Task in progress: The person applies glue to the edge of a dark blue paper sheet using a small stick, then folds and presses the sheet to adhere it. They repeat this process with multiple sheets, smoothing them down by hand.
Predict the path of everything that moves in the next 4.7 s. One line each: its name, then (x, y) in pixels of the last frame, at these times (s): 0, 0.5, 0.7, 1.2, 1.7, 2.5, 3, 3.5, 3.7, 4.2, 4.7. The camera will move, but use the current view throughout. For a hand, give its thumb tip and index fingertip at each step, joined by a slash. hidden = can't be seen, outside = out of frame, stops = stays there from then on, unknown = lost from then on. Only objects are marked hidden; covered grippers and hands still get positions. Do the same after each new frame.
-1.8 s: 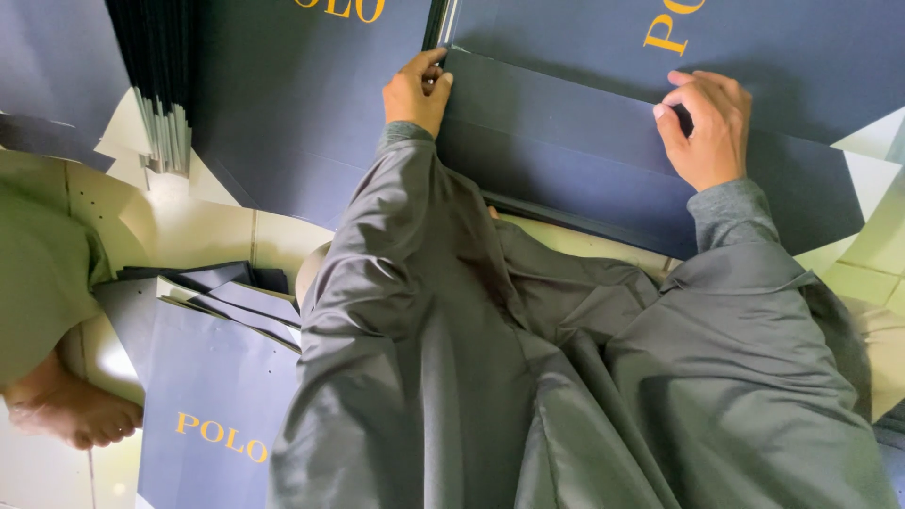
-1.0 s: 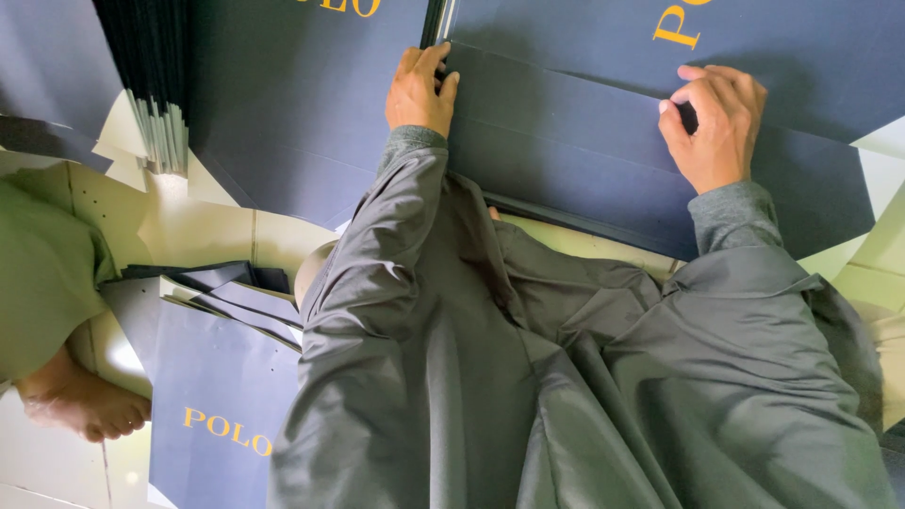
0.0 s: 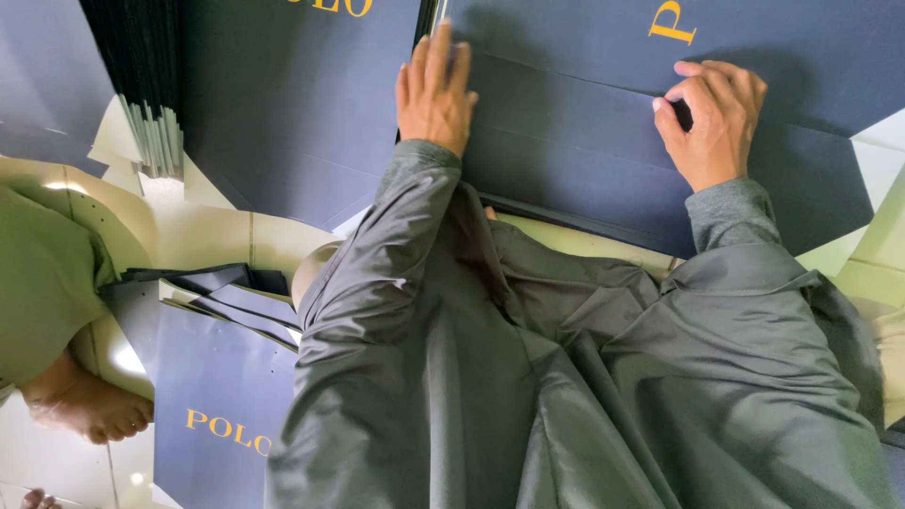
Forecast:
dark blue POLO paper bag sheet: (662, 78) (661, 78) (660, 78) (663, 81) (666, 82) (657, 84) (662, 87) (660, 88) (654, 88) (652, 94) (644, 97)
left hand: (469, 98)/(464, 44) (501, 127)/(494, 63) (501, 128)/(495, 64) (502, 130)/(495, 67) (506, 133)/(494, 66) (573, 140)/(560, 78) (507, 94)/(465, 55) (508, 89)/(456, 49) (581, 120)/(558, 67) (641, 133)/(637, 84) (725, 180)/(728, 121)
right hand: (663, 98)/(676, 106) (661, 98)/(674, 105) (662, 99)/(674, 106) (661, 100)/(675, 107) (661, 100)/(676, 101) (660, 103)/(670, 104) (661, 105)/(673, 104) (659, 105)/(671, 105) (660, 107)/(671, 106) (780, 146)/(795, 120) (794, 156)/(830, 126)

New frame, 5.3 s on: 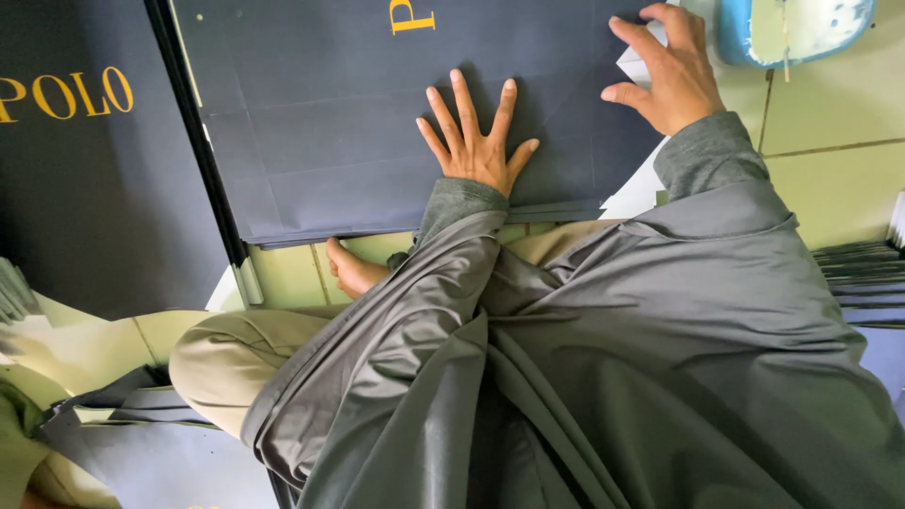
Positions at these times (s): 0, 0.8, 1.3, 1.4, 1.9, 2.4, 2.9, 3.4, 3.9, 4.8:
dark blue POLO paper bag sheet: (431, 82) (430, 83) (430, 84) (433, 81) (430, 70) (431, 84) (439, 123) (434, 111) (440, 101) (434, 57)
left hand: (539, 139)/(510, 83) (539, 137)/(508, 85) (555, 135)/(536, 85) (534, 131)/(508, 82) (326, 124)/(277, 93) (327, 129)/(274, 96) (333, 124)/(277, 99) (334, 125)/(267, 109) (346, 135)/(288, 103) (277, 179)/(276, 161)
right hand: (610, 91)/(617, 27) (573, 124)/(570, 74) (576, 146)/(570, 78) (576, 143)/(576, 74) (457, 170)/(513, 83) (498, 163)/(529, 96) (453, 233)/(423, 191) (358, 223)/(334, 202) (369, 221)/(351, 227) (502, 193)/(511, 188)

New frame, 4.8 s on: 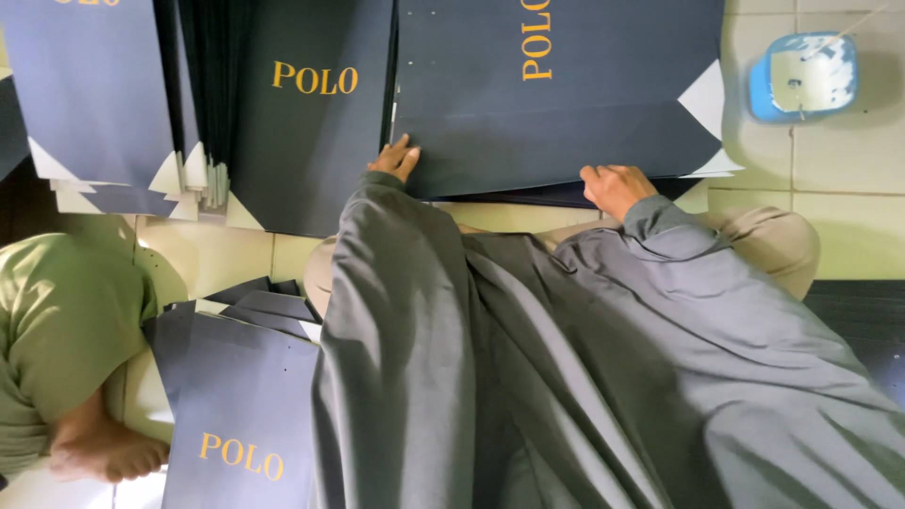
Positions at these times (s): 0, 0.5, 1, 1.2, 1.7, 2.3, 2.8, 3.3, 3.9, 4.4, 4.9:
dark blue POLO paper bag sheet: (554, 78) (570, 72) (535, 70) (523, 87) (524, 88) (524, 88) (546, 114) (540, 147) (522, 139) (504, 151) (501, 151)
left hand: (419, 151)/(419, 145) (335, 143)/(363, 118) (377, 139)/(352, 113) (377, 146)/(359, 123) (379, 133)/(378, 135) (348, 135)/(349, 135) (306, 163)/(309, 162) (298, 143)/(301, 124) (327, 151)/(258, 121) (429, 113)/(414, 135) (469, 100)/(463, 121)
right hand: (584, 181)/(591, 179) (660, 50)/(635, 72) unknown

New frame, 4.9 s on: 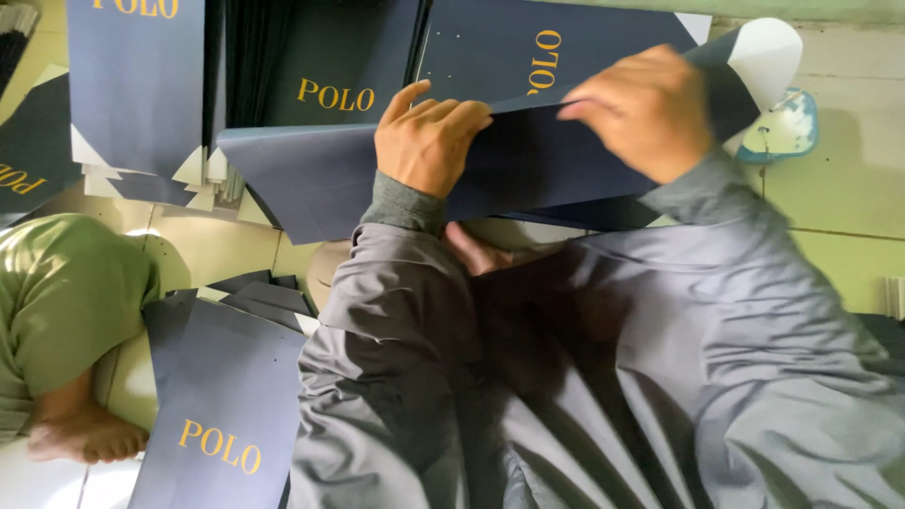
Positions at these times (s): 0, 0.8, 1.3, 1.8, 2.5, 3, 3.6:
dark blue POLO paper bag sheet: (509, 153) (512, 147) (495, 138) (573, 88) (535, 141) stops
left hand: (485, 105)/(478, 123) (481, 95)/(494, 113) (243, 117)/(260, 129) (612, 118)/(571, 49) (545, 174)/(534, 144) (547, 160)/(537, 129) (544, 156)/(532, 126)
right hand: (556, 102)/(572, 107) (534, 108)/(527, 84) (562, 55)/(555, 80) outside (534, 235)/(558, 239) (543, 159)/(540, 130) (505, 64)/(507, 38)

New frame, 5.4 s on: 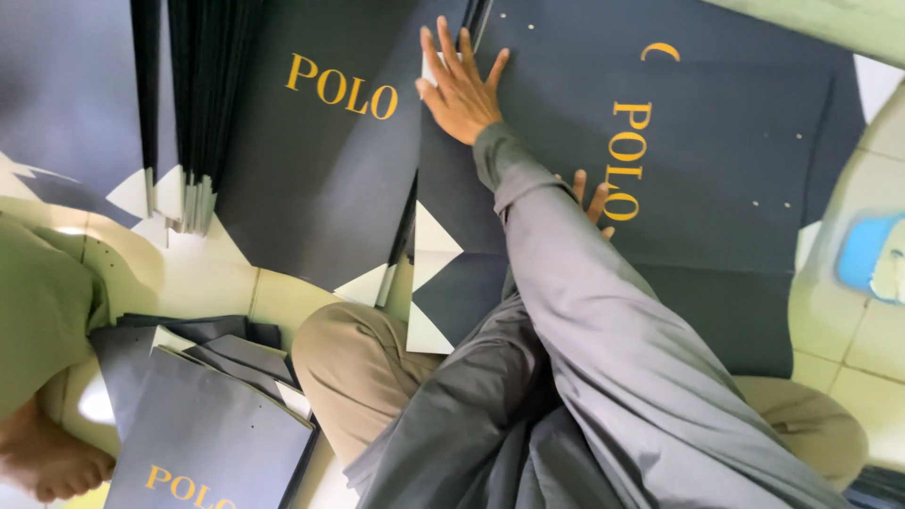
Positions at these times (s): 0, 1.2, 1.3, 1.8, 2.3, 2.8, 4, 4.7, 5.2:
dark blue POLO paper bag sheet: (608, 212) (601, 215) (600, 217) (603, 217) (596, 198) (612, 219) (609, 230) (635, 243) (630, 241)
left hand: (537, 205)/(556, 174) (601, 237)/(588, 193) (600, 235)/(587, 191) (610, 234)/(598, 189) (543, 229)/(532, 193) (414, 230)/(409, 221) (401, 211)/(395, 198) (552, 286)/(548, 252) (538, 290)/(522, 268)
right hand: (423, 81)/(428, 33) (448, 92)/(457, 54) (444, 93)/(456, 56) (580, 108)/(597, 67) (744, 263)/(779, 243) (821, 245)/(821, 243) (638, 228)/(605, 220) (582, 275)/(567, 271) (582, 274)/(546, 275)

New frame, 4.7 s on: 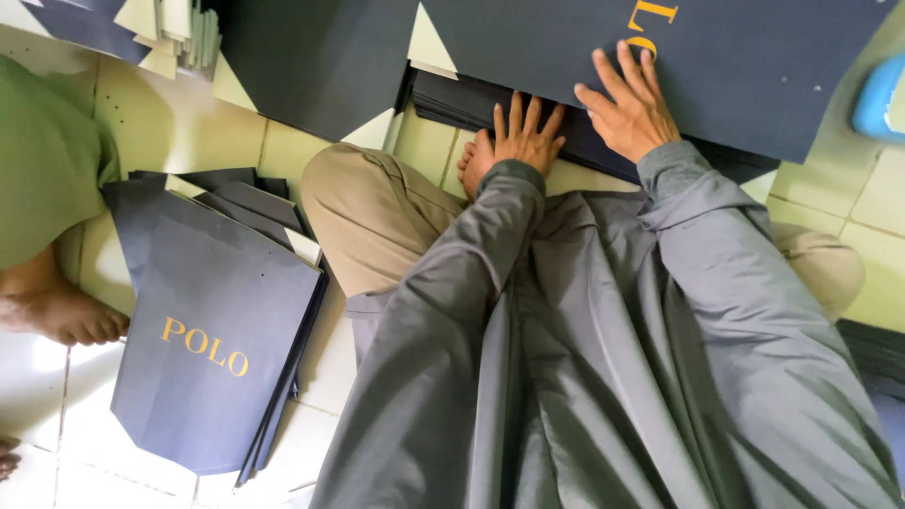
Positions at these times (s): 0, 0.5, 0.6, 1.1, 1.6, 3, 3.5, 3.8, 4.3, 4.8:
dark blue POLO paper bag sheet: (651, 49) (645, 55) (648, 58) (636, 56) (628, 63) (628, 58) (623, 48) (629, 45) (622, 51) (619, 55)
left hand: (563, 139)/(560, 101) (549, 134)/(534, 111) (543, 127)/(531, 87) (527, 78)/(505, 34) (530, 85)/(503, 43) (632, 98)/(618, 49) stops
right hand: (595, 99)/(580, 89) (594, 107)/(559, 102) (596, 109)/(559, 103) (595, 105)/(560, 101) (593, 109)/(559, 103) (650, 137)/(629, 114) (803, 113)/(810, 120) (824, 91)/(842, 101) (772, 120)/(808, 74) (676, 135)/(660, 109)

